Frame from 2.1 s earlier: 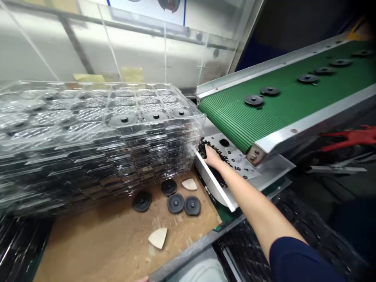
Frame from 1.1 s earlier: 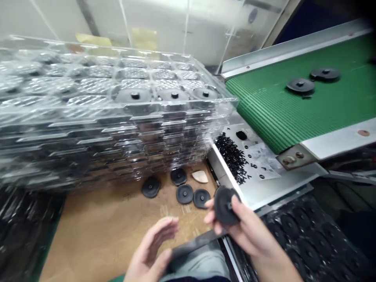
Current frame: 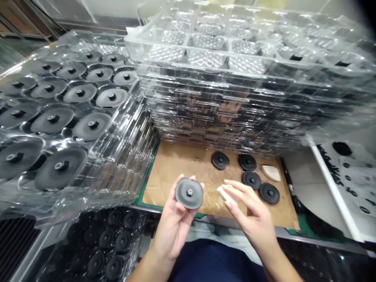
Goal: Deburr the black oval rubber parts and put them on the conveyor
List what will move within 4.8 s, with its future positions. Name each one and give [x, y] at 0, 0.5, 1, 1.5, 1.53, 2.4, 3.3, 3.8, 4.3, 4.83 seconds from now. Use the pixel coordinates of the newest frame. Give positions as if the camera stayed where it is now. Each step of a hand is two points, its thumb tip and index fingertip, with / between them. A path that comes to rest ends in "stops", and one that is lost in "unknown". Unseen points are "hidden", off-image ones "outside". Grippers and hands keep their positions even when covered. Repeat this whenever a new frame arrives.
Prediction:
black oval rubber part: [189, 193] [196, 200] [204, 202] [219, 199] [218, 198] [210, 190] [222, 195] [233, 222] [223, 224] [218, 204]
cream triangular deburring pad: [227, 195] [212, 206] [224, 200] [233, 186] [233, 185] [232, 179] [220, 205] [231, 201] [229, 210] [226, 220]
left hand: [181, 203]/[183, 180] [194, 210]/[185, 182] [200, 210]/[195, 182] [213, 209]/[206, 179] [213, 209]/[205, 179] [209, 198]/[198, 176] [228, 215]/[220, 192] [232, 222]/[232, 208] [224, 213]/[221, 197] [212, 208]/[217, 188]
right hand: [223, 202]/[218, 191] [211, 215]/[200, 204] [226, 202]/[215, 193] [234, 206]/[223, 198] [234, 207]/[222, 198] [234, 187]/[228, 181] [235, 211]/[220, 199] [236, 200]/[220, 201] [237, 201]/[219, 203] [224, 213]/[219, 202]

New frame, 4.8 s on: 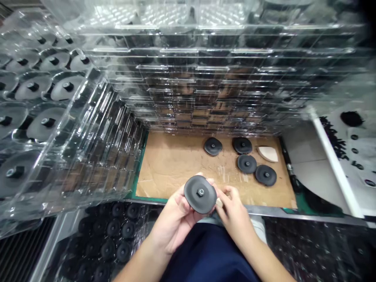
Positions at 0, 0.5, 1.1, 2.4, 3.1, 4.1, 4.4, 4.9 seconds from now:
black oval rubber part: [200, 193] [199, 204] [210, 235] [196, 199] [185, 200] [207, 215] [201, 213] [206, 220]
cream triangular deburring pad: [207, 212] [203, 223] hidden [213, 202] [191, 231] [205, 185] [207, 189] [210, 197]
left hand: [191, 200]/[201, 176] [211, 215]/[206, 189] [218, 234]/[218, 202] [201, 216]/[185, 177] [201, 213]/[187, 178] [209, 227]/[211, 191] [186, 226]/[202, 187] [198, 227]/[215, 198]
right hand: [216, 198]/[212, 187] [202, 220]/[186, 215] [220, 215]/[195, 217] [217, 194]/[211, 190] [197, 219]/[180, 209] [219, 191]/[200, 186] [213, 194]/[206, 193] [213, 203]/[193, 201]

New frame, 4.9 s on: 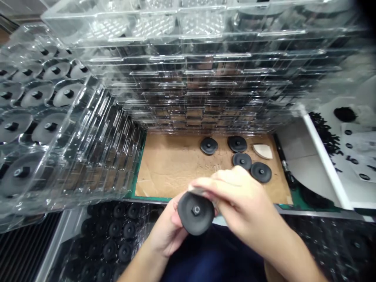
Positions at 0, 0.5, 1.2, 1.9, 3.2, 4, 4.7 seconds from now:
black oval rubber part: [196, 212] [192, 227] [182, 191] [187, 223] [179, 202] [191, 207] [199, 211]
cream triangular deburring pad: [199, 190] [189, 198] [174, 211] [178, 210] [213, 267] [175, 216] [207, 178]
left hand: [186, 217]/[206, 193] [186, 218]/[199, 187] [179, 202]/[180, 176] [183, 223]/[195, 196] [166, 215]/[180, 178] unknown
right hand: [199, 195]/[184, 195] [193, 206]/[170, 209] [183, 214]/[166, 208] [193, 210]/[169, 214] [210, 251]/[196, 256] [187, 220]/[172, 210] [212, 196]/[206, 183]

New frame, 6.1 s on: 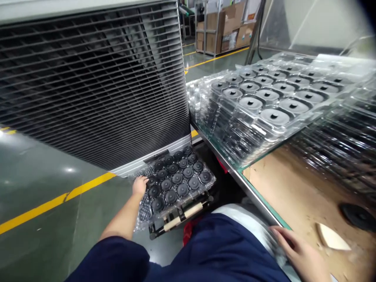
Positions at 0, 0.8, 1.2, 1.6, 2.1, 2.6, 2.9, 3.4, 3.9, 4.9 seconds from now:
black oval rubber part: hidden hidden hidden hidden [363, 221] [339, 192] [344, 189] [360, 192] [361, 203] outside
cream triangular deburring pad: [333, 238] [333, 238] [333, 238] [333, 238] [327, 232] [322, 227] [359, 230] [355, 218] [371, 211] outside
left hand: [150, 176]/[147, 172] [263, 205]/[278, 216] [285, 206]/[300, 216] [337, 205]/[335, 204] [369, 220]/[342, 207] [334, 187]/[320, 185] [342, 188]/[321, 179] [364, 198]/[331, 179] [352, 191]/[339, 188] outside/[360, 181]

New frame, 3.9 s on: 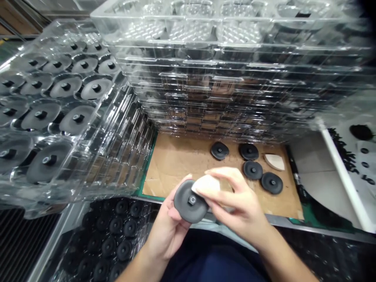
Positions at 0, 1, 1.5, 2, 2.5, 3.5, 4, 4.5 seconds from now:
black oval rubber part: [191, 201] [194, 191] [200, 188] [190, 178] [195, 178] [212, 207] [227, 219] [230, 228]
cream triangular deburring pad: [206, 186] [209, 212] [221, 174] [199, 189] [229, 216] [213, 223] [227, 195] [225, 192]
left hand: [176, 205]/[187, 178] [194, 202]/[185, 172] [203, 199]/[188, 171] [189, 186]/[182, 164] [186, 179]/[190, 165] [216, 222]/[211, 186] [235, 219]/[233, 200] [230, 216]/[228, 201]
right hand: [214, 197]/[199, 193] [217, 210]/[203, 200] [222, 191]/[211, 174] [206, 206]/[192, 192] [230, 200]/[224, 203] [225, 220]/[210, 215] [234, 198]/[214, 201] [242, 201]/[218, 202]

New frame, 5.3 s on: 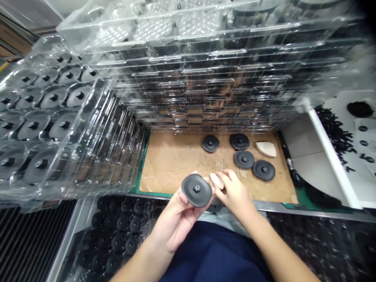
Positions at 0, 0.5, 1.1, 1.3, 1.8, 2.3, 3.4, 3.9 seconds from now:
black oval rubber part: [196, 190] [187, 190] [186, 182] [187, 170] [189, 158] [181, 166] [180, 186] [196, 195]
cream triangular deburring pad: [217, 181] [218, 170] [188, 191] [182, 175] [184, 141] [182, 173] [179, 193] [205, 181]
left hand: [188, 191]/[195, 174] [178, 191]/[185, 175] [190, 184]/[191, 171] [192, 174]/[186, 160] [193, 157]/[188, 148] [184, 165]/[179, 151] [187, 191]/[184, 169] [198, 202]/[196, 173]
right hand: [218, 184]/[213, 175] [218, 169]/[215, 165] [188, 186]/[177, 182] [190, 173]/[177, 167] [189, 146]/[178, 145] [197, 175]/[185, 169] [177, 194]/[164, 191] [215, 186]/[201, 177]

